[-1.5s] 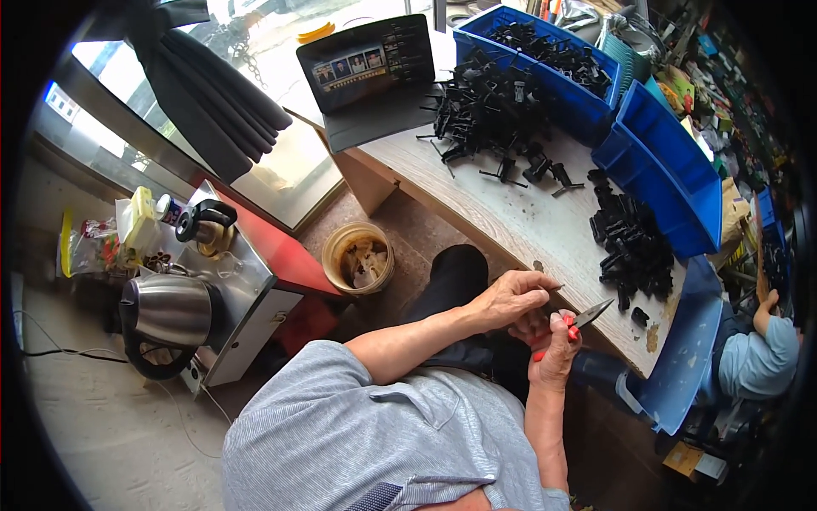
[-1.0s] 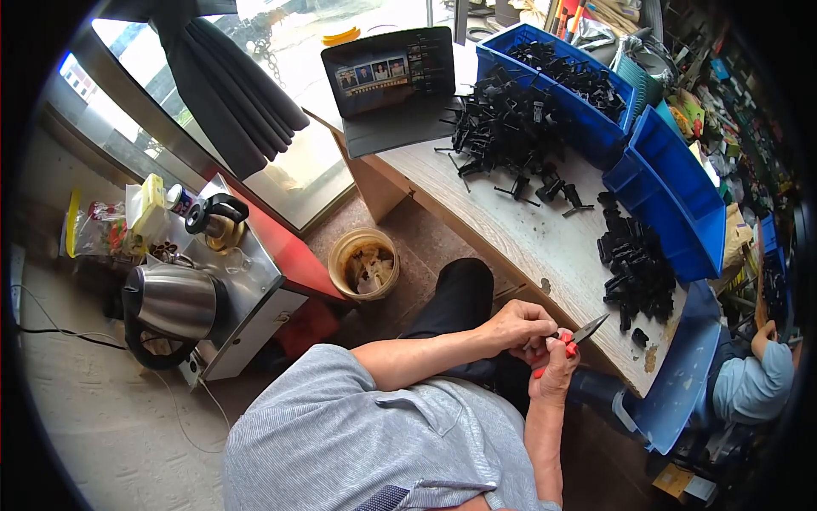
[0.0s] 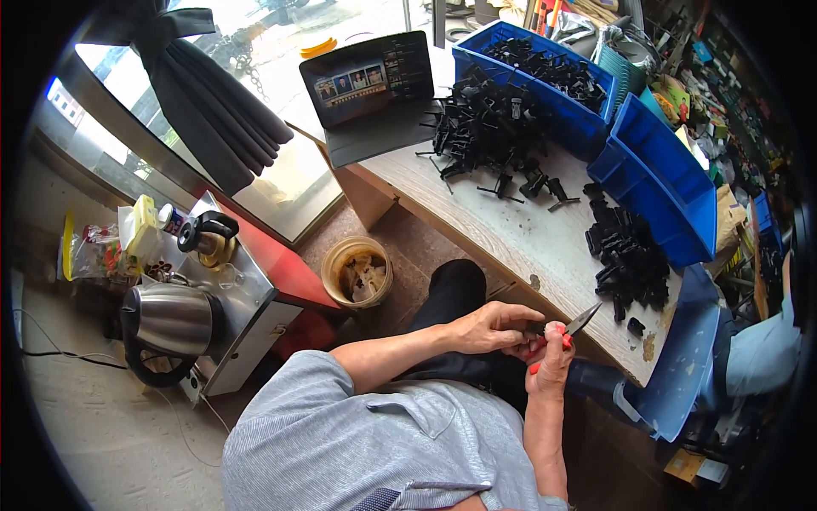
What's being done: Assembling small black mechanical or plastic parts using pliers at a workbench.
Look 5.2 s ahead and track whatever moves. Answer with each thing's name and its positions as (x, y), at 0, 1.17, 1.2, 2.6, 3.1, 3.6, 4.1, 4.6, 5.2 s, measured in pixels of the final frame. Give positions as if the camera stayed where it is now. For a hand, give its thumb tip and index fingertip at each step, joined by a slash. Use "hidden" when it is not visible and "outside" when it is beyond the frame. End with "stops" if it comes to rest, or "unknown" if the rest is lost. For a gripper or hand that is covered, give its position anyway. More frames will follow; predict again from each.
red-handled pliers: (568, 335) (550, 328) (548, 327) (551, 323) (555, 333) (553, 334) (561, 333) (575, 336) (559, 332)
black plastic part: (535, 335) (554, 280) (554, 280) (573, 267) hidden hidden hidden hidden hidden
black plastic part: (557, 190) (557, 190) (557, 190) (557, 190) (556, 208) (556, 225) (558, 243) (551, 327) (528, 326)
left hand: (522, 334)/(545, 315) (548, 291)/(549, 275) (550, 290)/(550, 275) (574, 275)/(571, 263) (565, 210)/(570, 199) (549, 235)/(560, 219) (550, 254)/(552, 241) (539, 334)/(552, 315) (522, 311)/(526, 304)
right hand: (549, 325)/(548, 329) (533, 324)/(528, 322) (532, 325)/(527, 321) (532, 329)/(526, 325) (537, 339)/(534, 334) (537, 333)/(531, 335) (546, 328)/(538, 335) (558, 329)/(559, 324) (538, 329)/(541, 326)

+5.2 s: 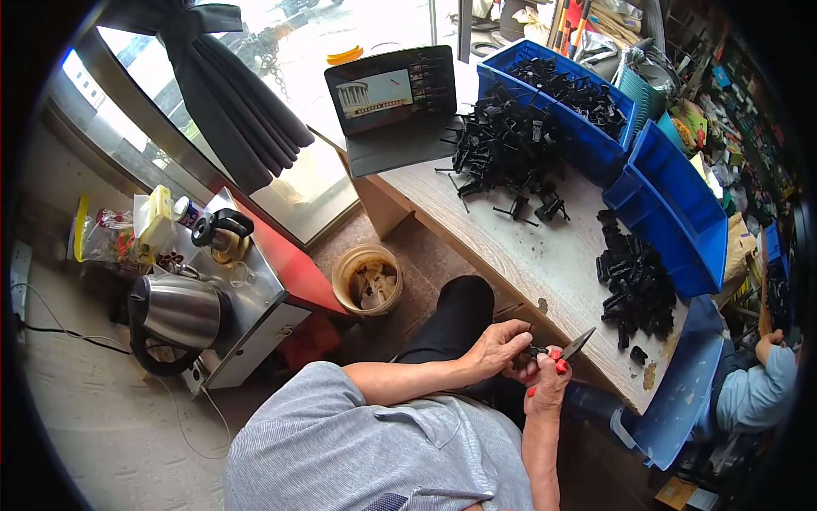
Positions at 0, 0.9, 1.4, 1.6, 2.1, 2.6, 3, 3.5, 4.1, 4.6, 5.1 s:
red-handled pliers: (563, 359) (555, 358) (557, 361) (566, 361) (558, 356) (557, 354) (562, 354) (545, 350) (548, 353) stops
black plastic part: (534, 351) (529, 351) (531, 355) (537, 352) (534, 354) (545, 351) (568, 311) (575, 314) (579, 318) hidden hidden
left hand: (529, 336)/(534, 329) (534, 345)/(525, 349) (530, 343)/(529, 351) (524, 351)/(541, 340) (512, 367)/(534, 343) (523, 362)/(537, 346) (549, 317)/(552, 308) (560, 317)/(560, 306) (564, 322)/(564, 309) (650, 268)/(648, 244) (554, 218)/(562, 206)
right hand: (542, 355)/(546, 352) (532, 354)/(537, 354) (539, 353)/(538, 357) (548, 350)/(545, 355) (541, 348)/(539, 352) (545, 345)/(538, 354) (544, 350)/(539, 353) (525, 350)/(528, 340) (526, 345)/(518, 350) (540, 355)/(535, 353) (536, 358)/(530, 357)

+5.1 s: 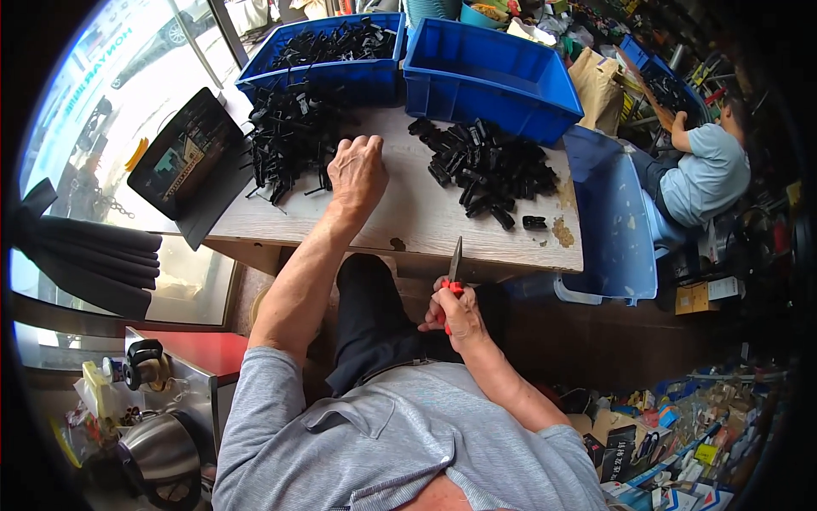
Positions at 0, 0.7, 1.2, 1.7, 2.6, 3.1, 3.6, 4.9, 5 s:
red-handled pliers: (452, 280) (454, 279) (467, 275) (461, 278) (462, 278) (464, 279) (462, 273) (430, 281) (430, 283)
black plastic part: hidden (377, 158) (425, 250) (420, 266) (431, 289) (431, 295) (425, 292) (412, 240) (412, 241)
black plastic part: hidden (393, 161) (373, 163) stops
left hand: (372, 161)/(373, 146) (380, 165)/(376, 154) (425, 251)/(428, 235) (421, 263)/(419, 256) (434, 279)/(434, 285) (433, 280)/(437, 285) (422, 311)/(428, 278) (413, 251)/(410, 240) (415, 251)/(412, 240)
right hand: (437, 290)/(433, 292) (439, 288)/(437, 288) (437, 279)/(438, 274) (433, 287)/(438, 274) (440, 290)/(444, 284) (440, 284)/(443, 286) (443, 276)/(444, 279) (415, 297)/(410, 284) (415, 296)/(410, 285)

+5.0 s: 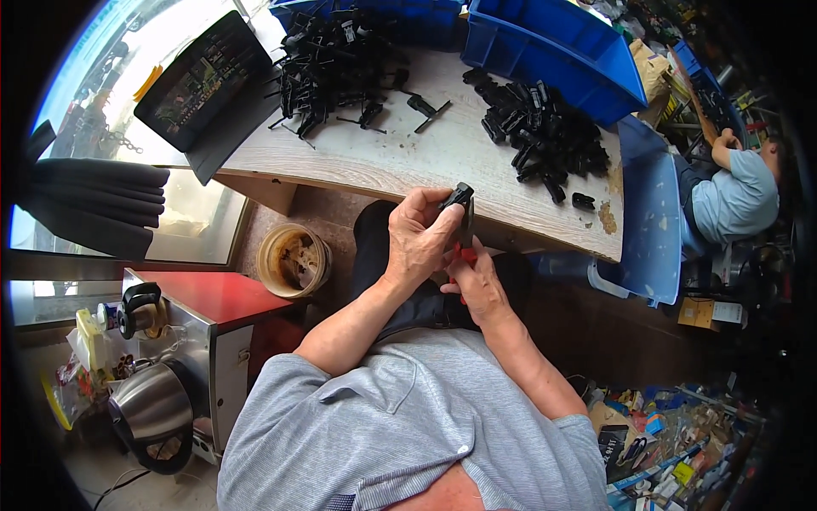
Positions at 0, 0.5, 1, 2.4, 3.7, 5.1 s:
red-handled pliers: (466, 245) (470, 250) (502, 240) (497, 244) (498, 243) (492, 248)
black plastic part: (421, 106) (421, 106) (421, 106) hidden (459, 252) (457, 260)
left hand: (458, 208)/(454, 196) (467, 211)/(462, 201) (529, 118)/(519, 94) (433, 163)/(435, 139) (447, 229)/(457, 222) (460, 245)/(464, 249)
right hand: (448, 257)/(442, 243) (448, 256)/(443, 256) (482, 248)/(478, 245) (477, 248)/(475, 253) (472, 248)/(476, 244) (469, 250)/(471, 256)

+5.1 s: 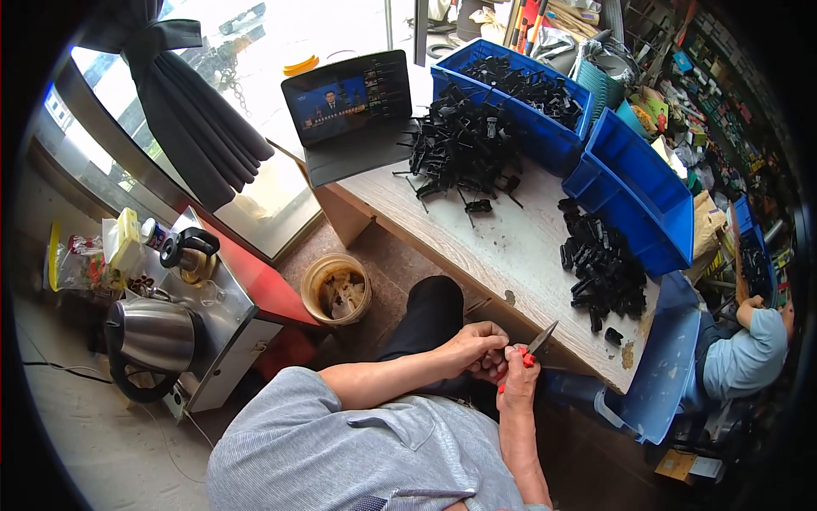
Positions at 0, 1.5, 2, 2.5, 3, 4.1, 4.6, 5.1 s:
red-handled pliers: (529, 353) (522, 345) (515, 342) (514, 344) (521, 342) (529, 353) stops
black plastic part: (500, 351) (529, 301) (533, 304) (534, 305) (541, 302) hidden hidden hidden
black plastic part: (477, 206) (477, 206) (477, 206) (477, 206) (477, 206) (477, 206) (485, 217) (511, 218)
left hand: (504, 341)/(504, 345) (523, 312)/(523, 299) (530, 312)/(527, 302) (528, 314)/(526, 303) (535, 307)/(535, 298) (492, 245)/(506, 228) (487, 255)/(513, 238) (509, 222)/(523, 210)
right hand: (509, 347)/(508, 353) (507, 344)/(502, 340) (496, 344)/(501, 330) (494, 345)/(497, 330) (505, 343)/(500, 342) (513, 353)/(509, 348) stops

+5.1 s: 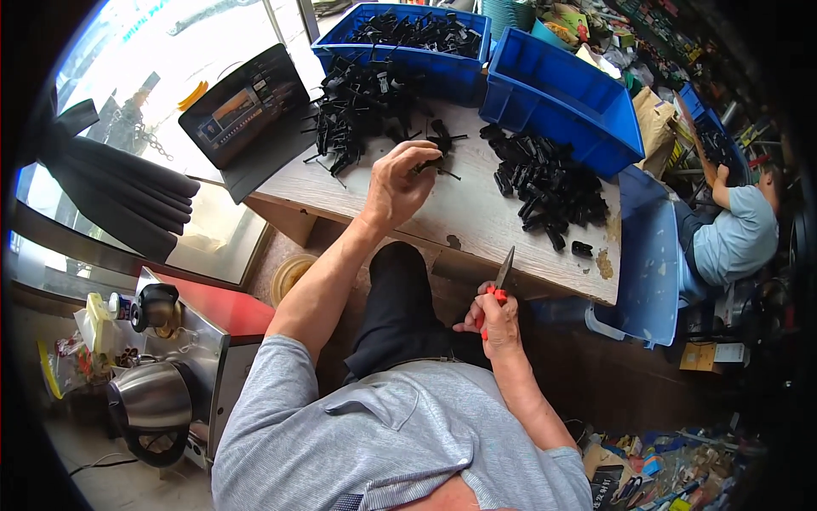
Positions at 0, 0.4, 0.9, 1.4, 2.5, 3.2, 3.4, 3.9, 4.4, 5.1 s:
red-handled pliers: (498, 287) (497, 290) (509, 288) (504, 293) (496, 294) (506, 282) (505, 284) (498, 282) (491, 284) (477, 287)
black plastic part: (397, 133) (406, 141) (469, 293) (470, 296) (470, 300) (470, 292) (470, 298) (471, 292) (475, 238) (479, 241)
left hand: (429, 168)/(438, 151) (406, 148)/(411, 136) (468, 284)/(465, 282) (452, 271)/(473, 285) (474, 289)/(473, 294) (459, 307)/(474, 284) (464, 319)/(472, 286) (466, 303)/(463, 287) (467, 249)/(464, 240) (473, 252)/(468, 243)
right hand: (480, 294)/(478, 291) (479, 294)/(476, 294) (486, 294)/(482, 282) (483, 299)/(482, 292) (475, 298)/(478, 302) (486, 282)/(486, 288) (488, 282)/(487, 286) (480, 281)/(479, 283) (472, 290)/(467, 286) (454, 294)/(457, 279)

